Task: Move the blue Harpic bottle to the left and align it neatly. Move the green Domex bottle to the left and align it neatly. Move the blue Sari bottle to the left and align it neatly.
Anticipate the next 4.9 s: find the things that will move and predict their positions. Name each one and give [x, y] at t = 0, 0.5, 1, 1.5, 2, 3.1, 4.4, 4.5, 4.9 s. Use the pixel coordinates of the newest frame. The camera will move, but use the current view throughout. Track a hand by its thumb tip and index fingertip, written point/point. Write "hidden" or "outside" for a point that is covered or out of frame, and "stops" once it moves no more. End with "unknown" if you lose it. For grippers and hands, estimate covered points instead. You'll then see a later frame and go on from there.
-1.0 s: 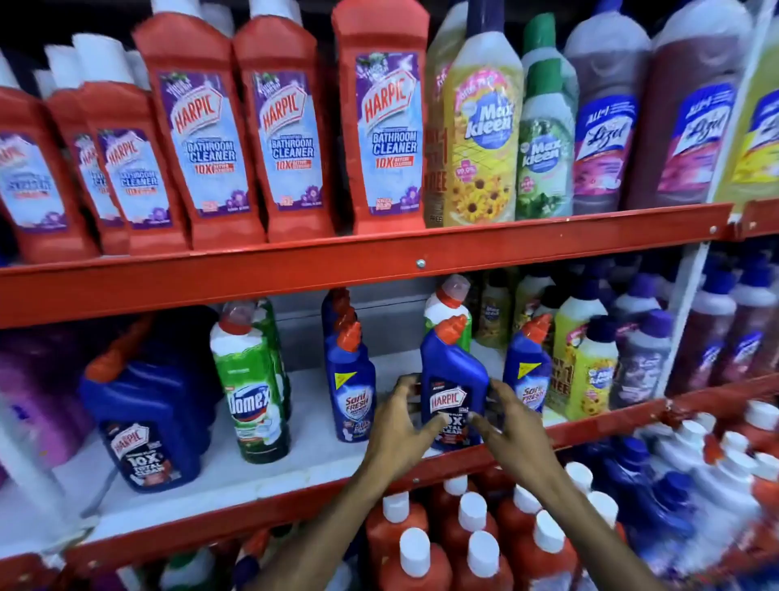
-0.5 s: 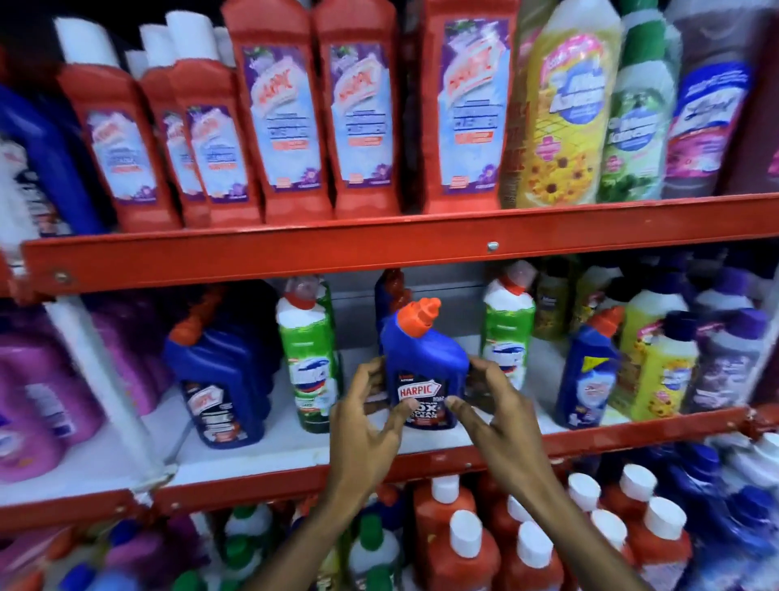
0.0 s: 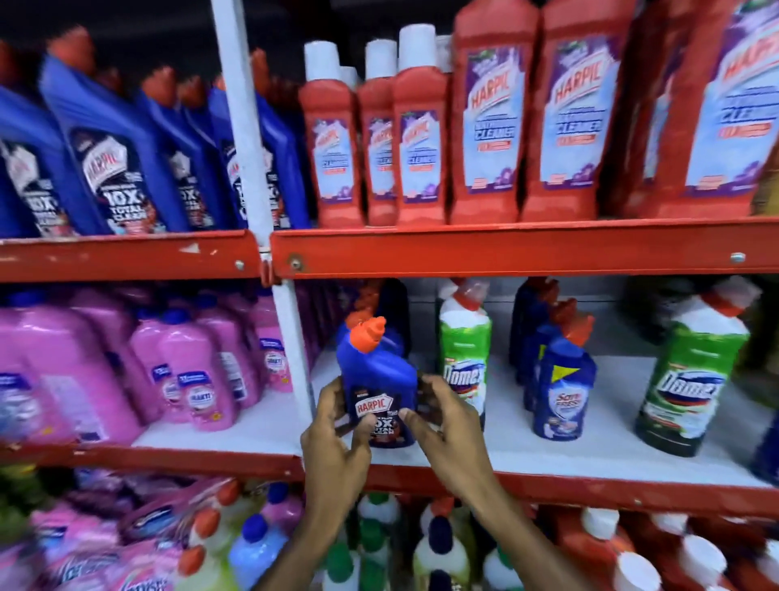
blue Harpic bottle with orange cap: [377, 385] [330, 396] stops
green Domex bottle: [693, 372] [693, 372] [693, 372] [693, 372] [649, 369] [430, 377] stops
blue Sani Fresh bottle: [769, 453] [769, 453] [769, 453] [769, 453] [769, 453] [769, 453] [668, 388] [617, 387] [531, 393]
left hand: [373, 415]/[354, 377] [320, 422]/[293, 376] [494, 427]/[494, 361] [619, 402]/[604, 344] [618, 403]/[613, 359] [466, 425]/[434, 369] [654, 416]/[639, 385] [600, 415]/[594, 385] [516, 423]/[509, 393]
right hand: [404, 412]/[410, 380] [362, 413]/[374, 371] [547, 425]/[571, 353] [661, 405]/[692, 367] [651, 413]/[656, 379] [508, 416]/[521, 366] [688, 425]/[688, 393] [636, 421]/[633, 390] [551, 429]/[546, 397]

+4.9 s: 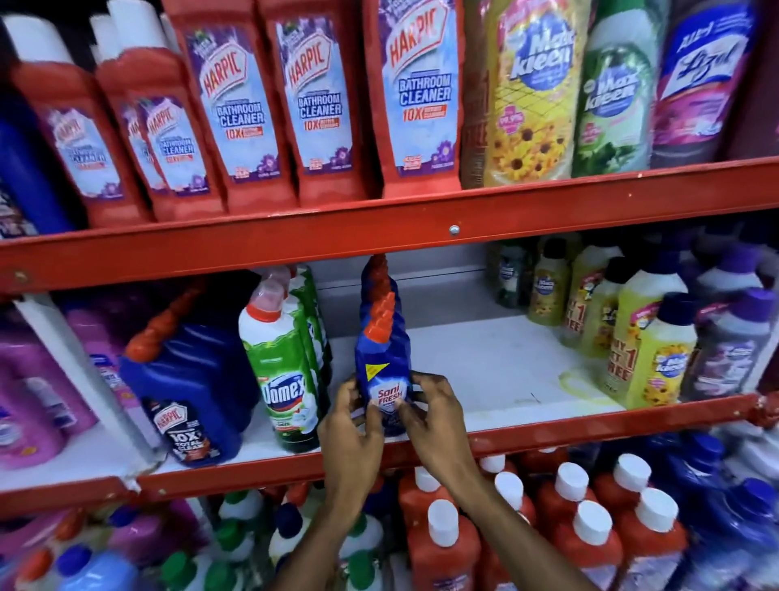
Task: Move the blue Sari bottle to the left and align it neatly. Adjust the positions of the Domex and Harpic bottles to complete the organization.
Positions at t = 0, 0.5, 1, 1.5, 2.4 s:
left hand: [371, 404]/[365, 376] [385, 405]/[369, 368] [264, 433]/[247, 397] [277, 416]/[280, 384] [149, 440]/[151, 393]
right hand: [403, 405]/[400, 375] [405, 401]/[400, 363] [349, 422]/[339, 399] [301, 402]/[309, 386] [195, 431]/[220, 396]

